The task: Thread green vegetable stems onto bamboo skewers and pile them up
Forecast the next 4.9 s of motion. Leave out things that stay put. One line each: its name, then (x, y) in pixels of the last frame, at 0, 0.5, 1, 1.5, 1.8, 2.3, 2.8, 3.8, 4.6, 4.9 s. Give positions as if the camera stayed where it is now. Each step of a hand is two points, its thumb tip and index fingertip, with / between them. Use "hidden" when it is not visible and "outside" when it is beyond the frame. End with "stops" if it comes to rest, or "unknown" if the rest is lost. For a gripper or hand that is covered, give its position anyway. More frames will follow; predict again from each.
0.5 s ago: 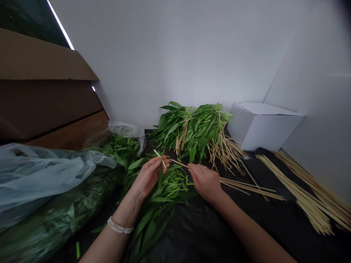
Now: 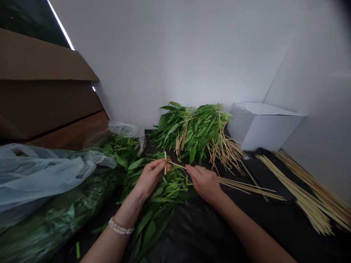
green vegetable stem: (166, 164) (166, 164) (169, 167) (185, 168) (185, 167) (183, 168) (178, 169) (178, 169) (176, 171) (174, 172)
green vegetable stem: hidden hidden hidden hidden hidden (166, 162) (169, 162) (167, 163) (169, 166) (172, 169)
left hand: (168, 162)/(170, 160) (168, 163)/(170, 162) (172, 166)/(174, 167) (173, 166)/(183, 172) (178, 180)/(182, 180) (166, 162)/(167, 161) (170, 165)/(170, 160) (171, 165)/(168, 163) (172, 168)/(171, 167) (176, 170)/(175, 171)
right hand: (191, 172)/(186, 167) (191, 173)/(185, 167) (191, 174)/(184, 170) (195, 171)/(192, 172) (196, 170)/(193, 171) (194, 172)/(191, 173) (190, 172)/(188, 170) (189, 173)/(186, 170) (188, 175)/(185, 174) (186, 175)/(183, 174)

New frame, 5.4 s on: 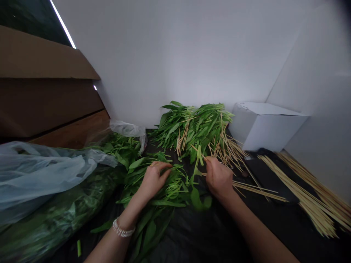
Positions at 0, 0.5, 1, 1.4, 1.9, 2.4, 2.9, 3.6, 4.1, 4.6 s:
bamboo skewer: (215, 167) (215, 170) (213, 172) (208, 177) (207, 178) (207, 178) (207, 178) (207, 181) (212, 173) (212, 172)
green vegetable stem: (201, 156) (197, 158) (193, 160) (180, 168) (179, 169) (179, 169) (178, 170) (177, 171) (192, 163) (191, 161)
green vegetable stem: (197, 158) (193, 158) (190, 159) (178, 166) (176, 168) (176, 168) (176, 168) (175, 170) (189, 161) (189, 161)
green vegetable stem: hidden hidden (163, 160) (165, 161) (166, 162) (167, 161) (168, 162) (170, 164) (186, 160) (186, 159)
left hand: (173, 171)/(175, 170) (177, 197)/(175, 193) (165, 161)/(165, 161) (166, 162)/(166, 158) (168, 165)/(166, 160) (168, 164)/(166, 160) (169, 164)/(168, 162) (173, 166)/(172, 168) (174, 167)/(178, 177) unknown
right hand: (207, 163)/(204, 160) (205, 164)/(202, 162) (202, 165)/(199, 164) (192, 172)/(188, 169) (191, 173)/(186, 169) (190, 173)/(187, 168) (191, 174)/(186, 169) (190, 175)/(185, 171) (201, 168)/(197, 168) (202, 166)/(199, 166)

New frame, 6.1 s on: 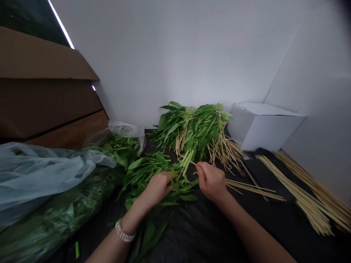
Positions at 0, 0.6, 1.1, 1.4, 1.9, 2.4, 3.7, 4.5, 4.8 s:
bamboo skewer: (210, 174) (209, 174) (207, 177) (207, 178) (206, 178) (206, 180) (213, 169) (208, 175) (206, 181)
green vegetable stem: hidden (155, 155) (164, 159) (168, 160) (167, 160) (169, 161) (187, 154) (175, 162) (168, 166)
left hand: (177, 183)/(181, 180) (157, 158)/(153, 154) (167, 164)/(164, 158) (170, 165)/(168, 159) (168, 164)/(168, 159) (170, 164)/(169, 160) (167, 169)/(177, 169) (159, 159)/(174, 160) (173, 170)/(173, 166)
right hand: (199, 168)/(196, 167) (197, 169)/(194, 169) (191, 173)/(187, 168) (191, 174)/(185, 168) (191, 174)/(185, 168) (190, 174)/(184, 169) (204, 165)/(200, 161) (194, 171)/(191, 168) (189, 176)/(184, 171)

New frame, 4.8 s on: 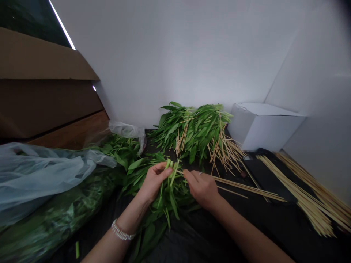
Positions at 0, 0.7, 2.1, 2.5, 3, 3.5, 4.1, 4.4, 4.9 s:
bamboo skewer: (206, 182) (205, 186) (216, 169) (214, 173) (209, 180) (209, 180) (211, 182) stops
green vegetable stem: (168, 167) (167, 167) (194, 152) (188, 155) (172, 165) hidden hidden hidden hidden
green vegetable stem: hidden hidden hidden (146, 154) (161, 160) (167, 162) (167, 163) (169, 164) (169, 166)
left hand: (173, 170)/(173, 166) (176, 171)/(176, 170) (187, 185)/(189, 183) (150, 154)/(150, 147) (163, 159)/(164, 158) (167, 163)/(167, 162) (168, 165)/(166, 163) (169, 166)/(168, 163) (171, 168)/(170, 169)
right hand: (189, 176)/(184, 171) (187, 178)/(182, 177) (209, 163)/(206, 159) (203, 167)/(199, 163) (191, 174)/(187, 171) (191, 174)/(186, 170) (192, 175)/(186, 170) stops

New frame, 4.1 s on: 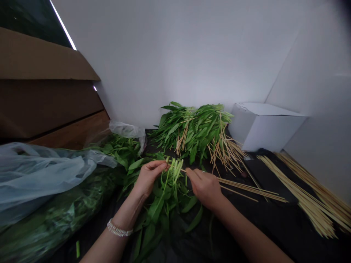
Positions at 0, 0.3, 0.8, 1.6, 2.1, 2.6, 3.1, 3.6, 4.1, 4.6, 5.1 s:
green vegetable stem: (167, 163) (169, 164) (169, 167) (170, 167) (176, 165) (176, 165) (174, 165) hidden hidden hidden hidden
green vegetable stem: hidden hidden hidden hidden hidden hidden (161, 157) (167, 162) (167, 162) (168, 163) (170, 165)
left hand: (168, 165)/(166, 163) (169, 166)/(168, 163) (172, 168)/(170, 169) (171, 167)/(173, 172) (173, 179)/(174, 180) (169, 177)/(170, 177) (162, 160)/(160, 157) (168, 165)/(166, 161) (167, 164)/(167, 161) (168, 164)/(166, 162) (170, 166)/(171, 165)
right hand: (192, 175)/(186, 170) (191, 176)/(186, 170) (191, 177)/(185, 172) (190, 177)/(185, 176) (194, 175)/(192, 176) (193, 175)/(191, 177) (191, 175)/(189, 175) (190, 175)/(185, 169) stops

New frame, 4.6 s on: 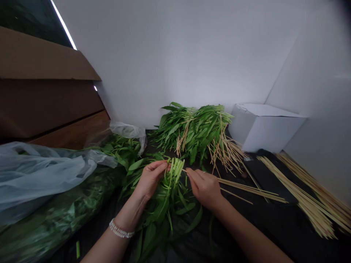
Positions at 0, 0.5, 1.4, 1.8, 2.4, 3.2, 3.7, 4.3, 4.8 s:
bamboo skewer: (209, 182) (209, 185) (182, 148) (217, 126) (219, 129) stops
bamboo skewer: hidden hidden hidden hidden hidden (233, 185) (228, 185) (218, 176) (210, 182)
green vegetable stem: hidden hidden hidden hidden hidden hidden hidden (163, 165) (169, 170)
left hand: (169, 164)/(167, 163) (171, 166)/(171, 165) (136, 151)/(148, 152) (154, 155)/(165, 160) (161, 159)/(169, 163) (176, 178)/(176, 178) (174, 192)/(176, 192) (166, 162)/(166, 160) (171, 166)/(172, 163)
right hand: (190, 176)/(186, 170) (190, 176)/(185, 171) (205, 161)/(202, 159) (221, 152)/(220, 144) (227, 151)/(223, 148) (218, 177)/(216, 178) (206, 170)/(204, 171) (202, 169)/(193, 161) (193, 176)/(185, 168)

